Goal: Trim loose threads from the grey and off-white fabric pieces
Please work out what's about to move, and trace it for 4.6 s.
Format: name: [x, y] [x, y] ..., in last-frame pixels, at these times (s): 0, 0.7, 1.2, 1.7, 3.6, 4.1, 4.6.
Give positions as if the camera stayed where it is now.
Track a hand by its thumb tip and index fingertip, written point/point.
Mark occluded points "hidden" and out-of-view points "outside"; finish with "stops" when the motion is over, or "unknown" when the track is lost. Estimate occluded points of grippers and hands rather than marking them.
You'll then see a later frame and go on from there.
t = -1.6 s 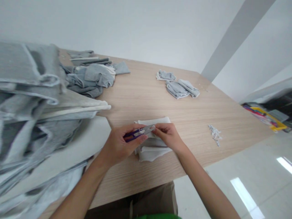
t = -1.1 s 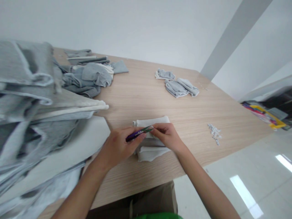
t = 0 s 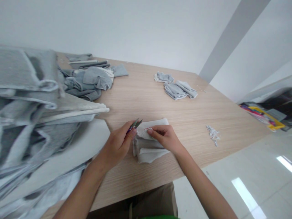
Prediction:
purple thread snips: [134, 126] [137, 133] [139, 134] [141, 133] [202, 112] [239, 132] [151, 153]
left hand: [138, 130]/[141, 123] [139, 136]/[143, 127] [142, 138]/[145, 129] [143, 138]/[145, 129] [205, 116]/[200, 114] [229, 136]/[226, 134] [153, 159]/[154, 140]

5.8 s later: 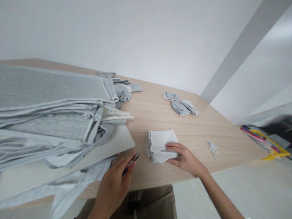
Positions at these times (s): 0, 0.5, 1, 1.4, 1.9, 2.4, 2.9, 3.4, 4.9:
purple thread snips: [132, 162] [132, 163] [133, 162] [133, 163] [134, 165] [144, 149] [143, 146] [146, 144] [150, 138]
left hand: [135, 165]/[136, 154] [135, 167]/[136, 155] [135, 168]/[137, 156] [136, 168]/[137, 156] [136, 168]/[138, 156] [142, 153]/[144, 147] [144, 147]/[145, 143] [149, 145]/[147, 139] [151, 143]/[150, 136]
right hand: [169, 162]/[165, 151] [169, 148]/[165, 148] [169, 148]/[165, 146] [169, 149]/[165, 147] [173, 149]/[168, 149] [155, 135]/[150, 130] [150, 136]/[147, 133] [152, 132]/[150, 130] [153, 132]/[151, 130]

